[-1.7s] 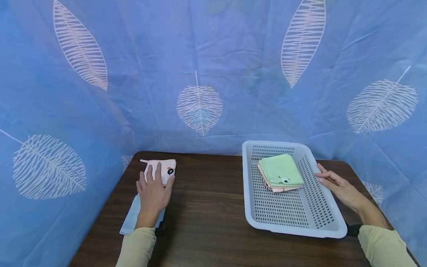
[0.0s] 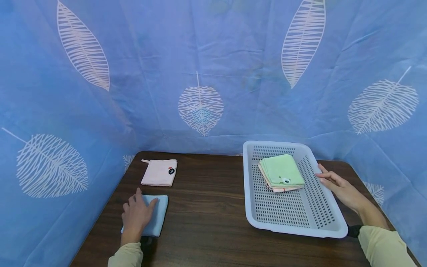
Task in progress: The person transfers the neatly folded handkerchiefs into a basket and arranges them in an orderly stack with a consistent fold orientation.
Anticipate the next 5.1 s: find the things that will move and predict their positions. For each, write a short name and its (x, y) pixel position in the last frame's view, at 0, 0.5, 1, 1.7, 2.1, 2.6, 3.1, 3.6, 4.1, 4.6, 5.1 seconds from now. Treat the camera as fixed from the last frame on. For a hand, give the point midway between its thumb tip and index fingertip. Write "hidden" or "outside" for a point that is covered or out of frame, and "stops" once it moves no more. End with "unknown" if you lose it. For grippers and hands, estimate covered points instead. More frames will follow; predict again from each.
folded light blue handkerchief: (146, 215) (146, 215) (146, 215) (147, 215) (147, 214) (148, 213) (148, 212) (150, 205) (156, 197) (166, 193) (176, 188)
left hand: (151, 195) (147, 204) (147, 206) (150, 207) (149, 205) (146, 204) (145, 200) (147, 194) (150, 187) (162, 182) (172, 177)

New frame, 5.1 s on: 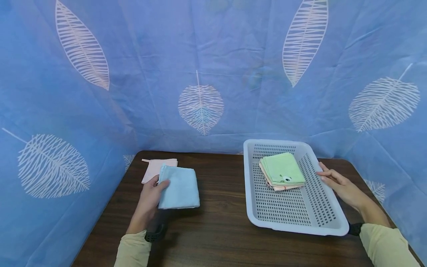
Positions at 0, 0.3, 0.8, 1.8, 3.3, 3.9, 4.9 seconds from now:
folded light blue handkerchief: (177, 188) (182, 185) (189, 181) (205, 172) (237, 158) (250, 156) (267, 156)
left hand: (173, 177) (176, 174) (183, 170) (199, 158) (228, 146) (240, 144) (256, 145)

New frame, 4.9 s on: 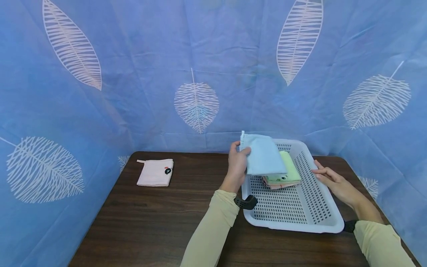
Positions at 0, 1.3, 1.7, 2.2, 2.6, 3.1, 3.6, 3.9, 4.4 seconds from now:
folded light blue handkerchief: (263, 155) (279, 156) (281, 158) (282, 160) (283, 160) (285, 161) (282, 163) (282, 165) (281, 166)
left hand: (251, 144) (269, 145) (271, 148) (271, 150) (273, 152) (274, 153) (272, 157) (271, 158) (268, 158)

